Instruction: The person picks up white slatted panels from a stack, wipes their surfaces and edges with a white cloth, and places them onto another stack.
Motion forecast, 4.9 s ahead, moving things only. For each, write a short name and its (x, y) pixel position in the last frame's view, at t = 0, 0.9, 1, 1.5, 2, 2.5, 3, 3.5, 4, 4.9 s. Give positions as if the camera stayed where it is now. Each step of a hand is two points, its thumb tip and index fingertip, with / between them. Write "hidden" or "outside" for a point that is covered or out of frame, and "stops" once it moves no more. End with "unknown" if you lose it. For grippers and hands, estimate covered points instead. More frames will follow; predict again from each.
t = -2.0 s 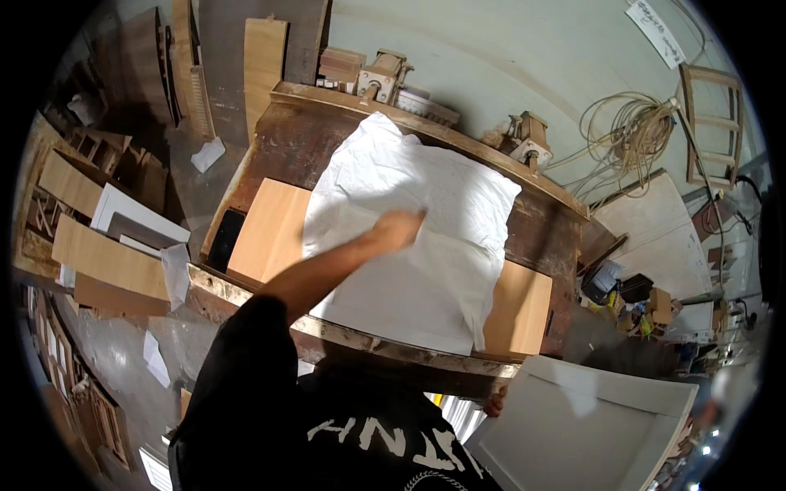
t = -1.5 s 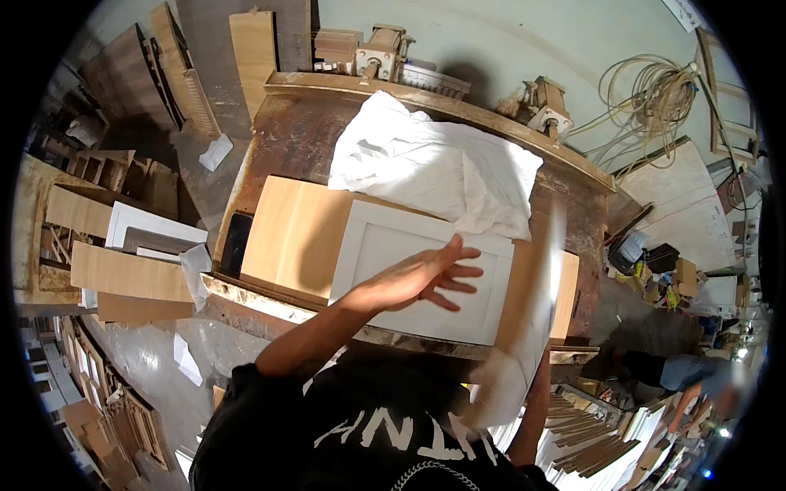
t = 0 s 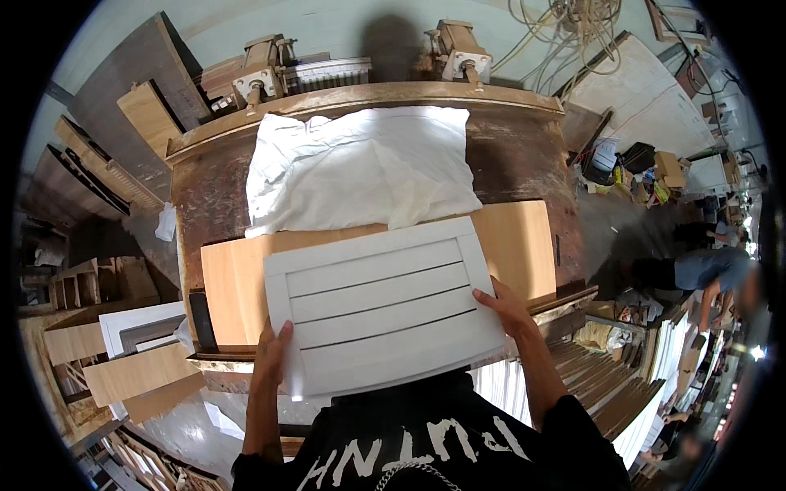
white cloth: (362, 169) (362, 169) (362, 169) (362, 169) (380, 182) (359, 173) (394, 196) (440, 178) (371, 345) (394, 308)
white slatted panel: (383, 309) (517, 283) (529, 281) (539, 290) (536, 287) (543, 285) (553, 284) stops
left hand: (290, 322)/(286, 308) (510, 230)/(493, 190) (543, 225)/(525, 195) (545, 223)/(537, 210) (431, 227)/(431, 218) (350, 226)/(360, 190) (336, 211)/(356, 143) (166, 203)/(174, 172) (317, 401)/(312, 395) (421, 366)/(409, 346)
right hand: (476, 293)/(475, 277) (548, 362)/(544, 354) (549, 368)/(545, 361) (559, 364)/(552, 362) (558, 361)/(544, 349) (564, 353)/(571, 354) (476, 234)/(483, 192) (649, 124)/(642, 72) (588, 349)/(575, 347) (591, 320)/(576, 309)

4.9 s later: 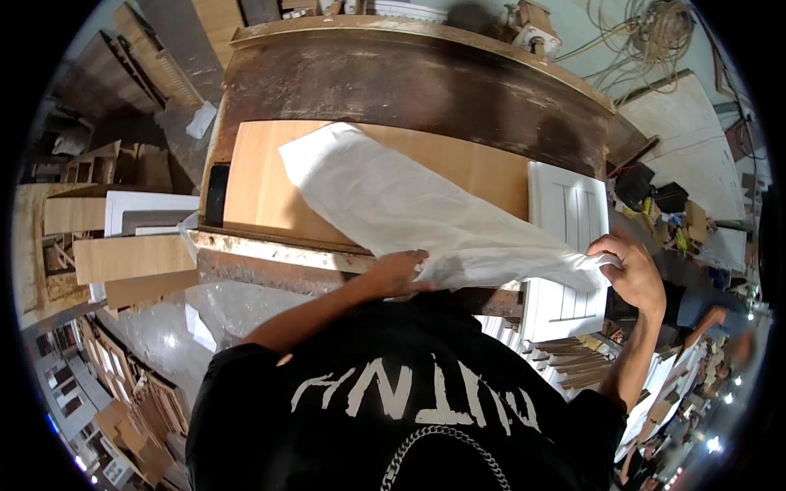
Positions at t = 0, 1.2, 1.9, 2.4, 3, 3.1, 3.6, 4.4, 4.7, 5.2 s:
white cloth: (418, 215) (439, 48) outside (410, 87) (414, 135) (414, 135) (412, 115) (417, 114) (419, 101) (419, 102)
left hand: (427, 286)/(420, 263) outside unknown
right hand: (608, 270)/(597, 252) (602, 12)/(595, 11) (652, 34)/(652, 6) (517, 209)/(527, 182) (494, 271)/(505, 253) (497, 273)/(507, 256) (487, 238)/(500, 228) (482, 86)/(494, 75) (482, 96)/(494, 84) (492, 91)/(500, 86)

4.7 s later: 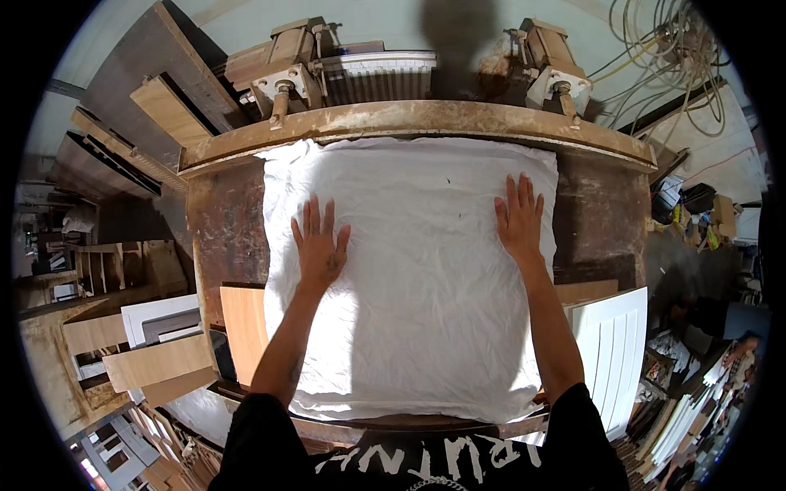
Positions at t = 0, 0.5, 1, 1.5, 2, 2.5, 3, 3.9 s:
white cloth: (415, 273) (415, 273) (421, 274) (420, 260) (424, 253) (416, 258) (412, 267) (411, 277)
left hand: (346, 226)/(328, 200) (343, 230)/(330, 209) (311, 156)/(305, 140) (296, 134)/(294, 129) (297, 135)/(294, 129) (358, 198)/(342, 172) (356, 186)/(342, 160) (389, 311)/(374, 285)
right hand: (500, 199)/(514, 174) (511, 187)/(521, 172) (549, 160)/(549, 152) (555, 145)/(558, 139) (552, 132)/(557, 120) (493, 186)/(505, 166) (495, 176)/(507, 152) (471, 300)/(479, 286)

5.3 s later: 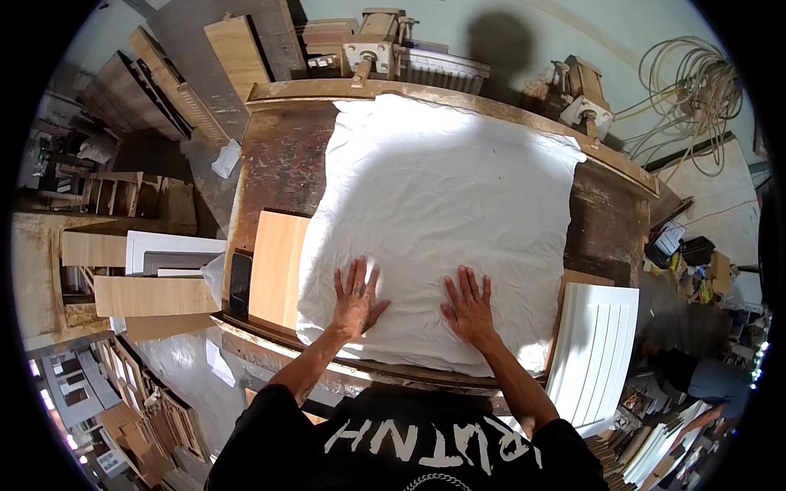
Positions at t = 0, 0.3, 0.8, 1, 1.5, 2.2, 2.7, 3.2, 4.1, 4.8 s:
white cloth: (440, 233) (445, 233) (446, 234) (472, 229) stops
white slatted panel: (594, 354) (594, 354) (594, 354) (594, 354) (585, 358) (571, 349) (583, 338) (470, 310) (448, 321) (459, 328)
left hand: (386, 301)/(376, 267) (379, 246)/(370, 227) (389, 236)/(381, 226) (396, 231)/(388, 218) (551, 333)/(552, 315) (617, 284)/(588, 278) (608, 268)/(567, 253) (382, 284)/(374, 292) (370, 291)/(352, 283) (468, 245)/(454, 227)
right hand: (446, 306)/(451, 279) (528, 261)/(533, 257) (515, 262)/(520, 257) (515, 313)/(524, 303) (516, 449)/(524, 448) (565, 424)/(554, 416) (593, 419)/(573, 411) (563, 312)/(552, 303) (523, 326)/(541, 316) (475, 486)/(489, 477)

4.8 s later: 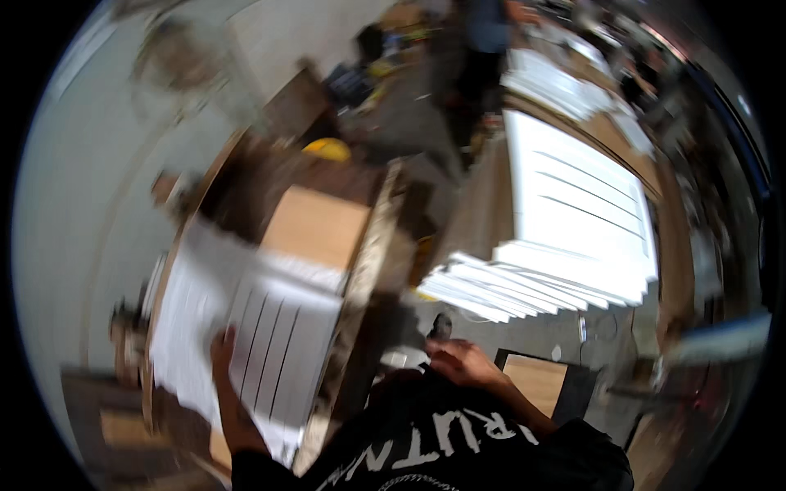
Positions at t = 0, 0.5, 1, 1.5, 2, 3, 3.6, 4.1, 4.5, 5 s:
white slatted panel: (580, 199) (580, 192) (563, 205) (247, 353) (184, 330) stops
left hand: (230, 332)/(226, 337) (453, 215)/(435, 198) (493, 251)/(440, 209) (235, 399)/(241, 394) (192, 383)/(203, 392) (191, 366)/(181, 372) (192, 363)/(177, 364) stops
right hand: (431, 365)/(427, 347) (650, 247)/(651, 241) (671, 227)/(672, 209) (343, 249)/(354, 239) (214, 259)/(228, 245) (217, 268)/(207, 250) (215, 273)/(204, 258) stops

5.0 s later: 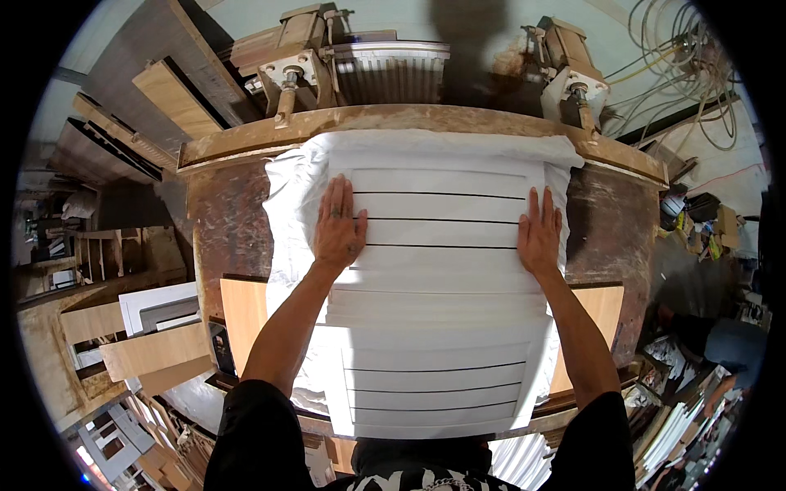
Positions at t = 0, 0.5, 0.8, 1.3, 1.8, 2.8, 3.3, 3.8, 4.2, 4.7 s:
left hand: (362, 213)/(347, 182) (365, 211)/(348, 184) (364, 210)/(348, 183) (366, 211)/(349, 184) (364, 212)/(330, 194) unknown

